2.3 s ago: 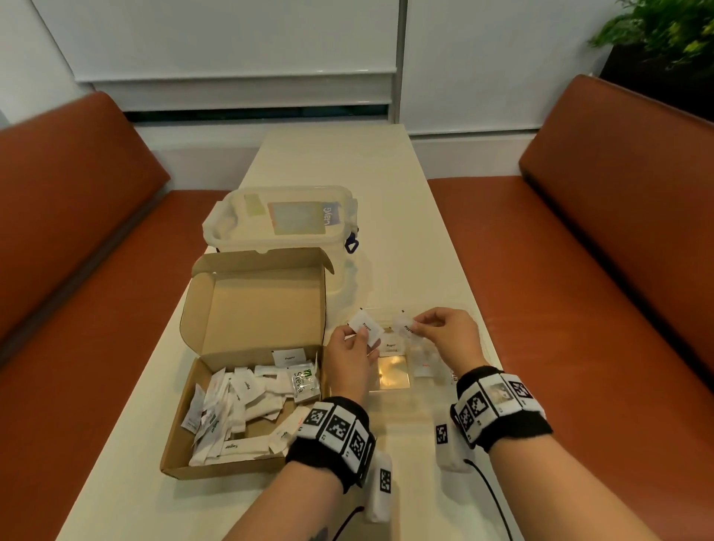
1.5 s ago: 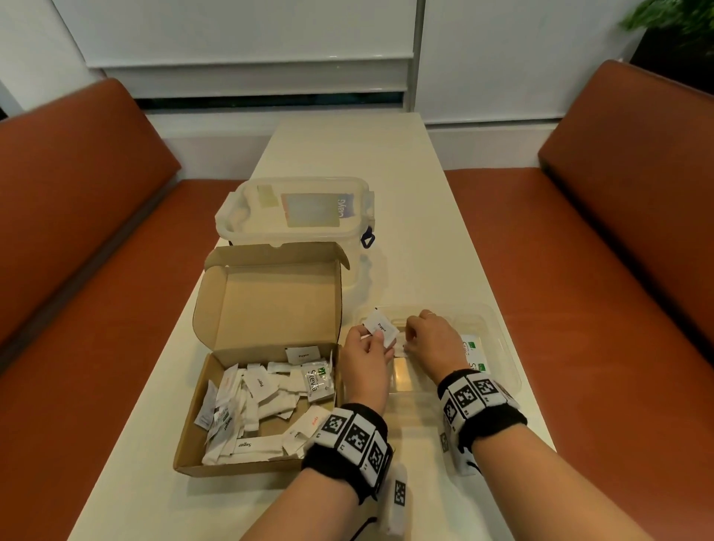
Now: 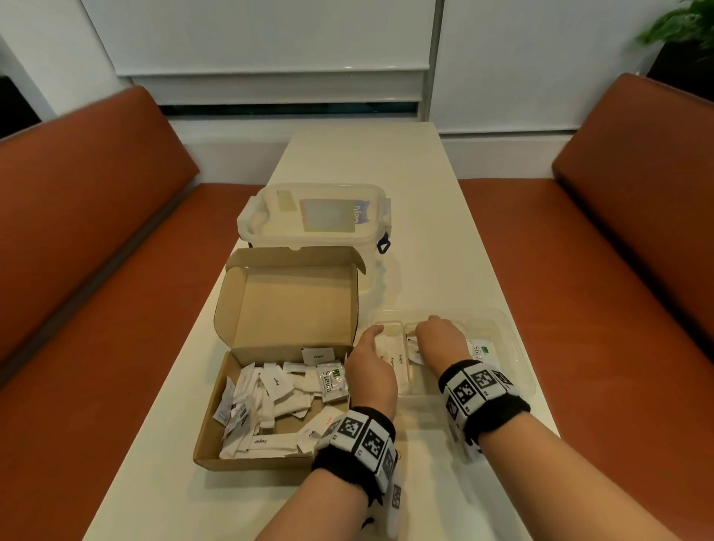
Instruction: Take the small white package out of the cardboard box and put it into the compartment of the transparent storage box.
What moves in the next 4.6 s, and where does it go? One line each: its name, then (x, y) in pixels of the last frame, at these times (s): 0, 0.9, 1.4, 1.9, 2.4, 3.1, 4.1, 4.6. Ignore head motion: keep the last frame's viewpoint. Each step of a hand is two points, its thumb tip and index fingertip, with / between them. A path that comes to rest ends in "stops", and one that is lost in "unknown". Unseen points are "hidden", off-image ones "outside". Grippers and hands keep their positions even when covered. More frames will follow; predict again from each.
bunch of white packets: (276, 390) (276, 390) (276, 390) (276, 390) (263, 381) (253, 384) (293, 373) (316, 340)
left hand: (365, 365)/(381, 323) (366, 365)/(382, 324) (351, 323)/(355, 307) (214, 362)/(218, 357) (207, 366)/(222, 365) (208, 368)/(224, 366) (226, 347)/(219, 329) (259, 338)/(247, 329)
right hand: (431, 335)/(423, 335) (419, 348)/(413, 343) (380, 333)/(382, 319) (251, 423)/(288, 374) (241, 399)/(288, 366) (229, 423)/(245, 412) (296, 384)/(299, 388) (317, 352)/(328, 352)

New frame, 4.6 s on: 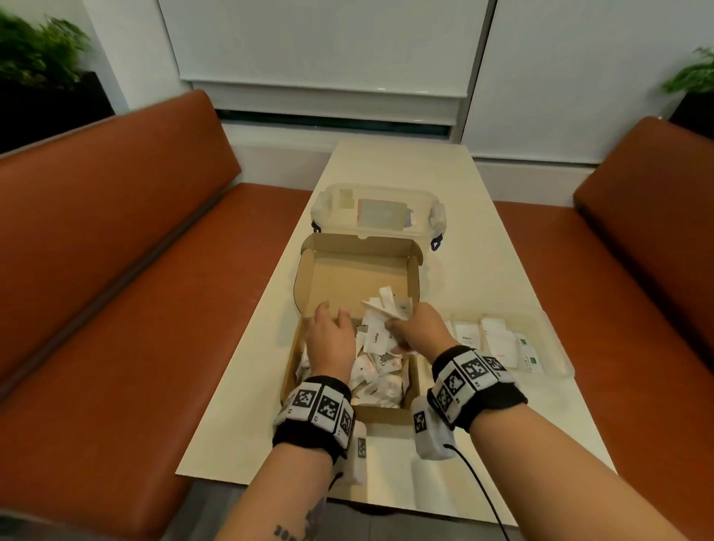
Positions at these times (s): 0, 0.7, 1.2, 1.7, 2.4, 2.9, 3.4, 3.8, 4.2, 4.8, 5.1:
bunch of white packets: (383, 315) (375, 305) (365, 309) (401, 304) (436, 306) (419, 304) (418, 309) (416, 310) (411, 309) (426, 311) (421, 304)
small white square packet: hidden hidden (405, 305) (463, 311) (484, 333) (481, 331) (478, 334) (477, 333) (490, 328) stops
left hand: (342, 304)/(325, 299) (388, 307)/(381, 299) (372, 312)/(365, 304) (406, 300)/(399, 293) (441, 295)/(432, 294) (424, 298)/(415, 293) (424, 301)/(415, 298) (421, 304)/(414, 300) (416, 304)/(408, 299) (435, 308)/(427, 300) (425, 301)/(426, 295)
right hand: (387, 323)/(395, 324) (380, 318)/(377, 322) (396, 302)/(389, 316) (448, 315)/(447, 317) (470, 331)/(464, 330) (477, 329)/(466, 332) (470, 330)/(464, 331) (469, 335)/(465, 335) (453, 360)/(461, 351) (458, 323)/(465, 321) (451, 321)/(453, 319)

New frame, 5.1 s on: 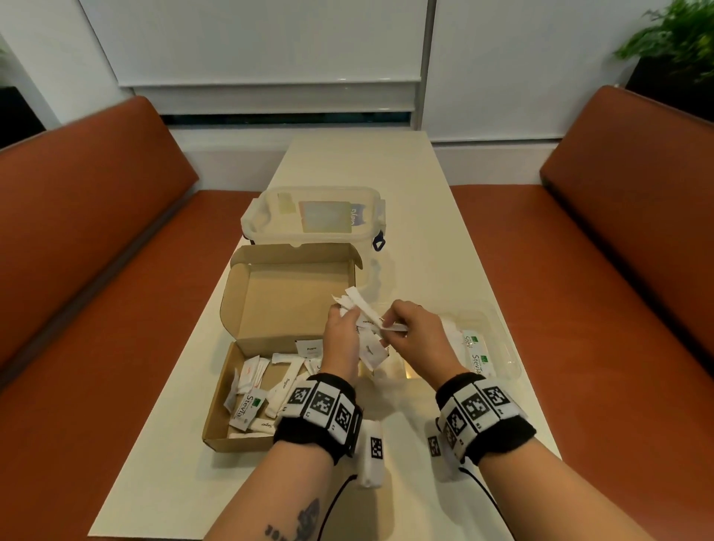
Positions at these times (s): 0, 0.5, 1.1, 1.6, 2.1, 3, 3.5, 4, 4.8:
bunch of white packets: (358, 313) (353, 311) (356, 313) (362, 312) (342, 311) (346, 311) (355, 307) (359, 308) (368, 314)
small white square packet: (373, 352) (390, 417) (390, 417) (390, 417) (390, 417) (390, 417) (390, 417) (392, 411) (394, 401)
long white stick packet: (386, 326) (388, 322) (378, 324) (407, 313) (379, 351) (383, 352) (392, 346) (392, 346) hidden
left hand: (359, 311)/(361, 304) (361, 319)/(352, 301) (357, 308)/(358, 302) (362, 310)/(362, 301) (339, 307)/(340, 302) (342, 307)/(342, 301) (351, 301)/(351, 296) (355, 303)/(355, 299) (362, 307)/(364, 302)
right hand: (387, 330)/(386, 329) (386, 329)/(380, 323) (394, 321)/(388, 320) (405, 302)/(414, 293) (391, 335)/(380, 339) (384, 361)/(382, 339) (384, 377)/(380, 372) (390, 405)/(380, 398) (390, 413)/(383, 399)

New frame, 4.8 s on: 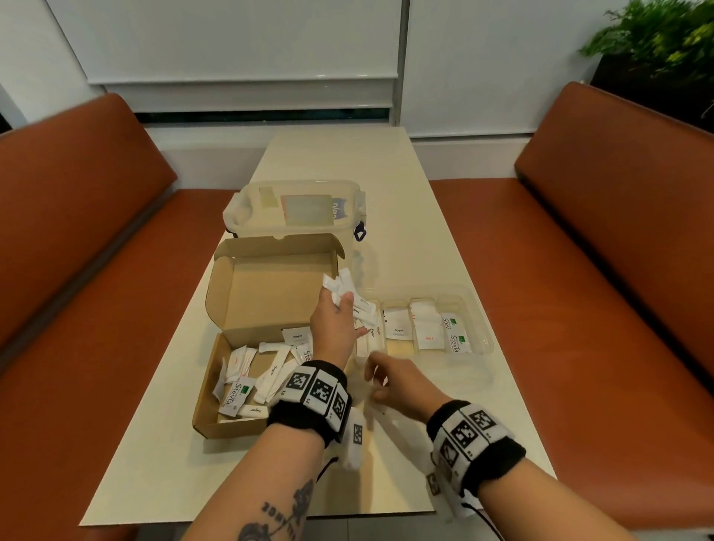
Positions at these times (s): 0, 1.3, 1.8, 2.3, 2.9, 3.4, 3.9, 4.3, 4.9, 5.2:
bunch of white packets: (350, 299) (360, 317) (360, 316) (360, 317) (349, 307) (332, 300) (356, 300) (350, 299) (341, 297) (337, 299)
small white square packet: (377, 380) (399, 320) stops
left hand: (344, 292)/(346, 288) (360, 314)/(360, 311) (360, 313)/(361, 310) (361, 316)/(361, 309) (352, 304)/(348, 298) (336, 299)/(333, 291) (366, 305)/(364, 290) (362, 304)/(360, 289) (348, 301)/(342, 293) (344, 304)/(338, 295)
right hand: (374, 392)/(367, 379) (407, 318)/(403, 320) (404, 324)/(398, 328) (397, 315)/(393, 316) (373, 323)/(376, 312) (386, 306)/(389, 303) (384, 282)/(390, 275) (376, 284)/(387, 280) (356, 314)/(362, 300) (357, 320)/(353, 306)

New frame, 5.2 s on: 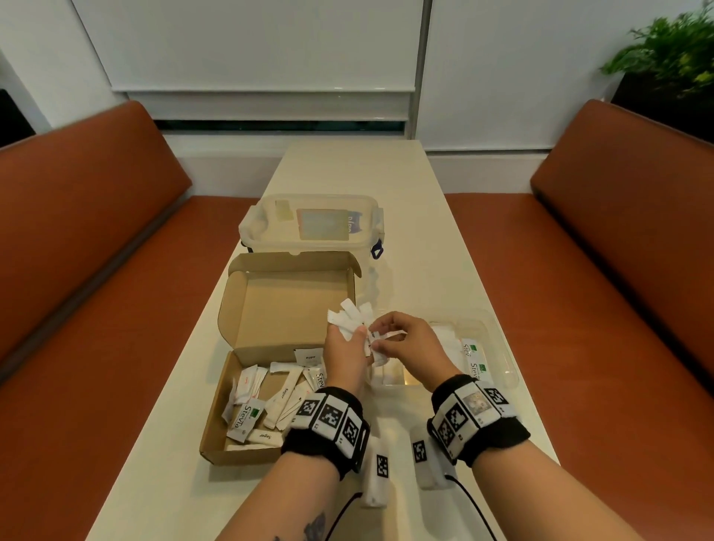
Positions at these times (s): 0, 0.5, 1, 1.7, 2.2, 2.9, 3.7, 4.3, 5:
bunch of white packets: (354, 320) (346, 325) (341, 326) (363, 328) (382, 333) (374, 330) (349, 325) stops
long white stick packet: (386, 336) (395, 352) (390, 355) hidden hidden hidden hidden hidden hidden
long white stick packet: hidden hidden hidden hidden (393, 319) (396, 317) (378, 358) (378, 365) hidden
left hand: (361, 327)/(355, 316) (347, 326)/(343, 317) (342, 327)/(338, 317) (376, 331)/(369, 312) (386, 332)/(382, 312) (376, 333)/(371, 312) (348, 324)/(342, 304) stops
right hand: (375, 345)/(371, 330) (391, 361)/(385, 340) (403, 354)/(393, 347) (378, 343)/(374, 328) (404, 326)/(394, 328) (397, 312)/(401, 315) (390, 354)/(383, 352) (381, 351)/(381, 338) (371, 326)/(375, 332)

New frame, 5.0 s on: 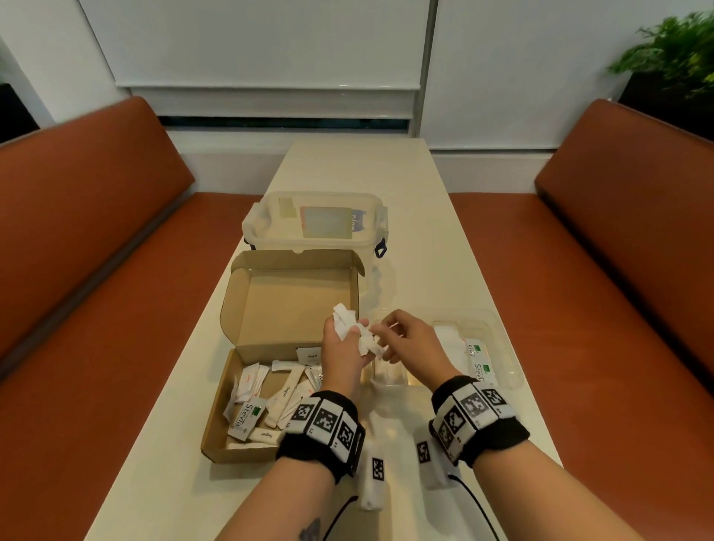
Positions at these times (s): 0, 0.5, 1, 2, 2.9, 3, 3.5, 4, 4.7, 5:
bunch of white packets: (353, 327) (372, 319) (372, 320) (361, 319) (383, 327) (392, 326) (402, 333) (414, 346) (390, 343) (390, 345)
long white stick packet: hidden (380, 323) (415, 309) (393, 351) hidden hidden hidden hidden hidden hidden
small white square packet: hidden hidden hidden hidden hidden (402, 334) (441, 343) (434, 340) (412, 346) (410, 343)
left hand: (353, 327)/(345, 308) (374, 322)/(370, 305) (369, 326)/(391, 307) (358, 321)/(372, 301) (382, 325)/(380, 286) (391, 327)/(376, 284) (403, 337)/(409, 305) (424, 329)/(423, 330) (384, 329)/(391, 315) (384, 332)/(391, 317)
right hand: (374, 326)/(378, 332) (383, 351)/(392, 338) (425, 287)/(426, 278) (395, 340)/(393, 338) (399, 322)/(399, 331) (405, 332)/(408, 330) (450, 345)/(455, 339) (433, 332)/(436, 317) (427, 333)/(419, 337) (419, 343)/(416, 340)

